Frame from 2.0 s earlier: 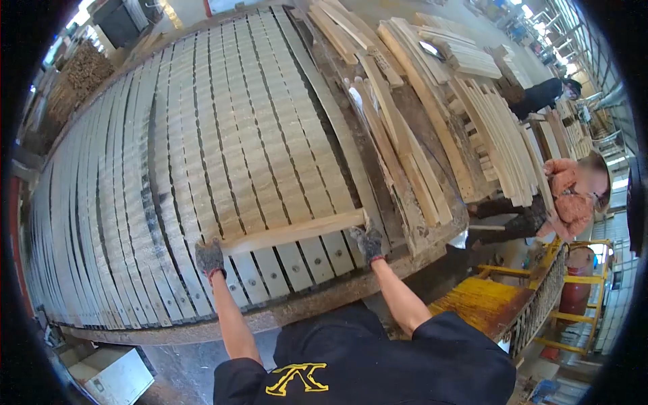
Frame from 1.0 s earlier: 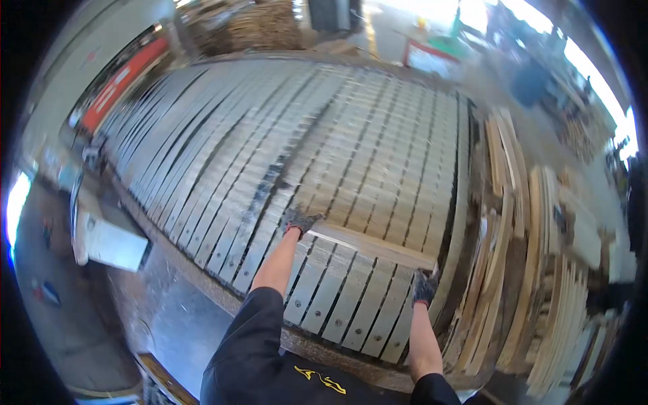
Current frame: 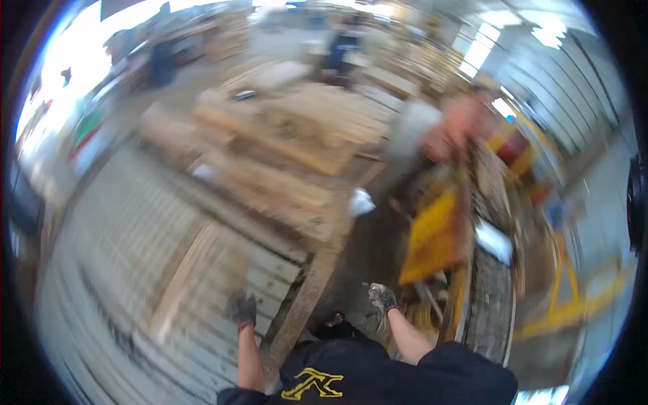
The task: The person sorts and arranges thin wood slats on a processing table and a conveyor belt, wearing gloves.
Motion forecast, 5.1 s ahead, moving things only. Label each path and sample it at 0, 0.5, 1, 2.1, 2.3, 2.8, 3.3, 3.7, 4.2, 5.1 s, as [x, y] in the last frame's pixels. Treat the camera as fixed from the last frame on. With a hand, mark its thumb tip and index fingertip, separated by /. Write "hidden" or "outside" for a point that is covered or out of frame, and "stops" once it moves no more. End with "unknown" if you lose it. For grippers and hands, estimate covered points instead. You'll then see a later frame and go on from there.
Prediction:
pale wood slat: hidden [504, 206] [504, 206] [504, 206] [504, 206] [504, 206] [504, 206] [504, 206] [504, 206] [490, 291]
left hand: [252, 295]/[243, 292] [269, 292]/[255, 287] [314, 305]/[299, 300] [306, 302]/[290, 293] [305, 304]/[291, 298] [310, 306]/[296, 302] [309, 306]/[294, 298] [312, 304]/[296, 300] [317, 305]/[307, 295] [474, 310]/[470, 311]
right hand: [372, 288]/[370, 285] [450, 326]/[457, 324] [456, 328]/[474, 321] [446, 346]/[461, 345] [443, 339]/[457, 336] [441, 326]/[454, 324] [440, 327]/[451, 328] [435, 338]/[444, 340] [434, 393]/[436, 398] [492, 327]/[500, 321]

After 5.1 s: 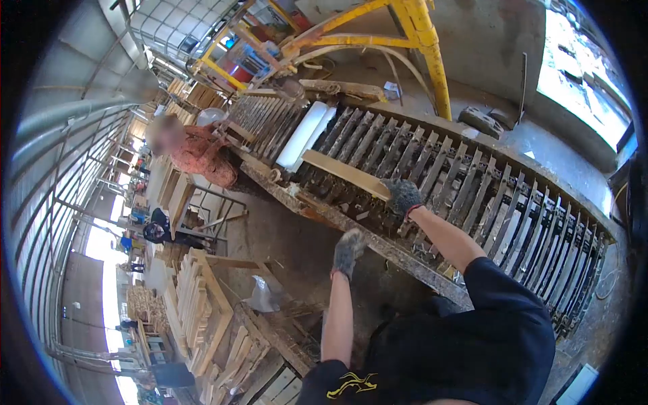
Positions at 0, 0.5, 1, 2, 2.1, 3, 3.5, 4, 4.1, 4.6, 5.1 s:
pale wood slat: [349, 175] [407, 183] [381, 179] [262, 399] outside outside outside stops
pale wood slat: [240, 132] [373, 194] [350, 207] outside outside outside outside outside outside outside outside
left hand: [349, 234]/[356, 231] [370, 187]/[356, 183] [336, 205]/[346, 197] outside/[265, 404] outside outside outside stops
right hand: [388, 200]/[386, 181] [446, 234]/[442, 215] [429, 228]/[424, 205] [307, 361]/[302, 356] [305, 375]/[299, 369] [290, 396]/[280, 394] [273, 396]/[264, 393] stops

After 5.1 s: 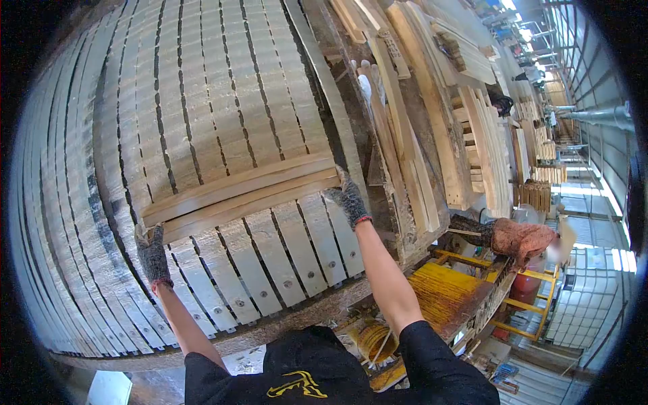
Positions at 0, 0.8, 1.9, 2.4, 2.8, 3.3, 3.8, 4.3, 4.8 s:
pale wood slat: [238, 183] [246, 185] [295, 247] stops
pale wood slat: [250, 206] [256, 205] [321, 267] stops
pale wood slat: hidden hidden [415, 399] [408, 404] outside outside [459, 392] [457, 340] [463, 375]
pale wood slat: hidden hidden hidden hidden outside outside [452, 374] [437, 315] [464, 339]
left hand: [159, 225]/[140, 222] [243, 219]/[238, 169] [327, 284]/[335, 252] [390, 384]/[402, 374] outside outside [456, 373]/[450, 373] [439, 314]/[439, 312] [473, 335]/[468, 335]
right hand: [323, 193]/[334, 166] [324, 200]/[340, 176] [380, 326]/[383, 321] outside outside outside [427, 399]/[437, 397] [422, 357]/[435, 345] [437, 384]/[442, 378]

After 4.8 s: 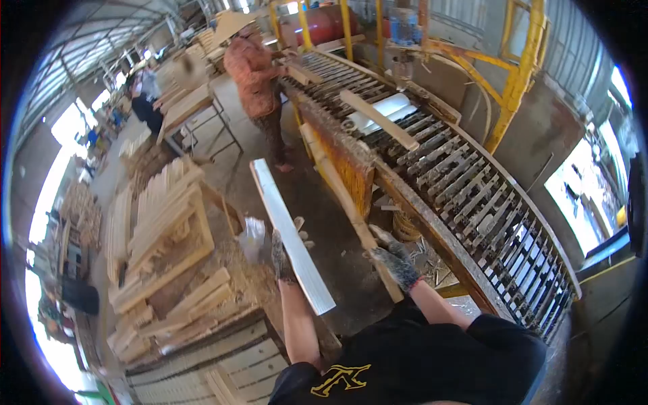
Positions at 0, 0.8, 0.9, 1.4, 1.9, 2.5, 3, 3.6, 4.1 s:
pale wood slat: [350, 210] [491, 153] [491, 160] [490, 156] [479, 150] [336, 179] [245, 361] [284, 402] outside
pale wood slat: [291, 236] [365, 122] [364, 118] [368, 131] [378, 147] [313, 195] [242, 363] [283, 402] outside
left hand: [274, 233]/[291, 221] [370, 119]/[359, 114] [371, 117]/[356, 109] [377, 135]/[368, 127] [387, 150]/[376, 141] [319, 209]/[313, 195] [266, 388]/[252, 386] outside outside
right hand: [372, 251]/[371, 230] [497, 182]/[497, 176] [498, 186]/[498, 182] [501, 183]/[500, 179] [493, 188]/[491, 177] [363, 218]/[359, 197] [291, 383]/[275, 377] [266, 365]/[249, 358] [229, 370]/[217, 364]

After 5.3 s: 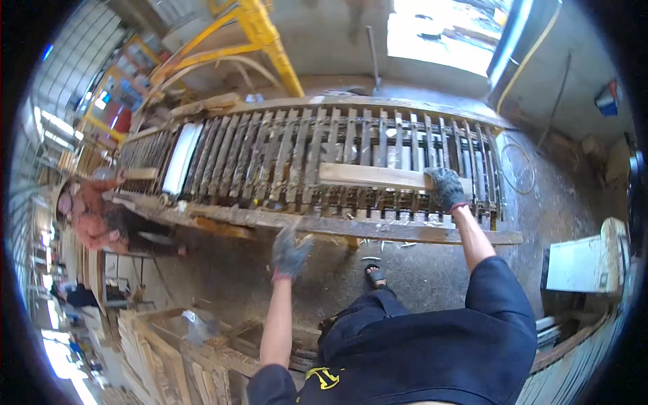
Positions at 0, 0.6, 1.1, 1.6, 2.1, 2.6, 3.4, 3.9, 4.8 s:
pale wood slat: [390, 178] [455, 226] [218, 243] outside outside outside outside stops
pale wood slat: hidden [382, 169] [198, 297] outside outside outside outside stops
pale wood slat: hidden hidden hidden hidden hidden hidden [180, 263] [180, 263] [238, 170]
left hand: [310, 238]/[297, 221] [381, 175]/[383, 155] [193, 317]/[203, 295] outside outside outside outside outside [292, 224]/[280, 219]
right hand: [429, 190]/[430, 174] [434, 260]/[450, 245] [250, 292]/[237, 279] outside outside/[263, 403] outside/[273, 404] outside [256, 395]/[245, 391] [283, 178]/[273, 159]

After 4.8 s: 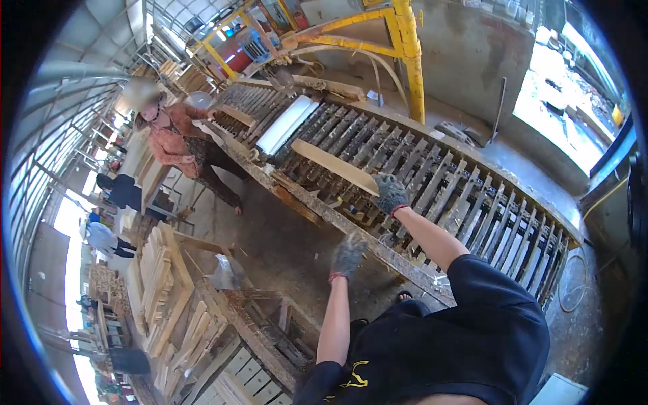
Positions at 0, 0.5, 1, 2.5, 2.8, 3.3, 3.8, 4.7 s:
pale wood slat: [337, 168] [382, 180] [416, 193] hidden hidden hidden [247, 398] [235, 403]
pale wood slat: hidden hidden [372, 194] hidden hidden hidden [265, 396] [253, 402]
left hand: [363, 244]/[354, 233] [349, 199]/[347, 201] [373, 183]/[353, 178] [266, 395]/[260, 399] outside outside outside outside
right hand: [376, 197]/[375, 175] [428, 226]/[420, 203] [457, 263]/[455, 236] [213, 400]/[205, 399] outside [197, 404]/[195, 401] [243, 371]/[233, 364] [230, 375]/[222, 369]

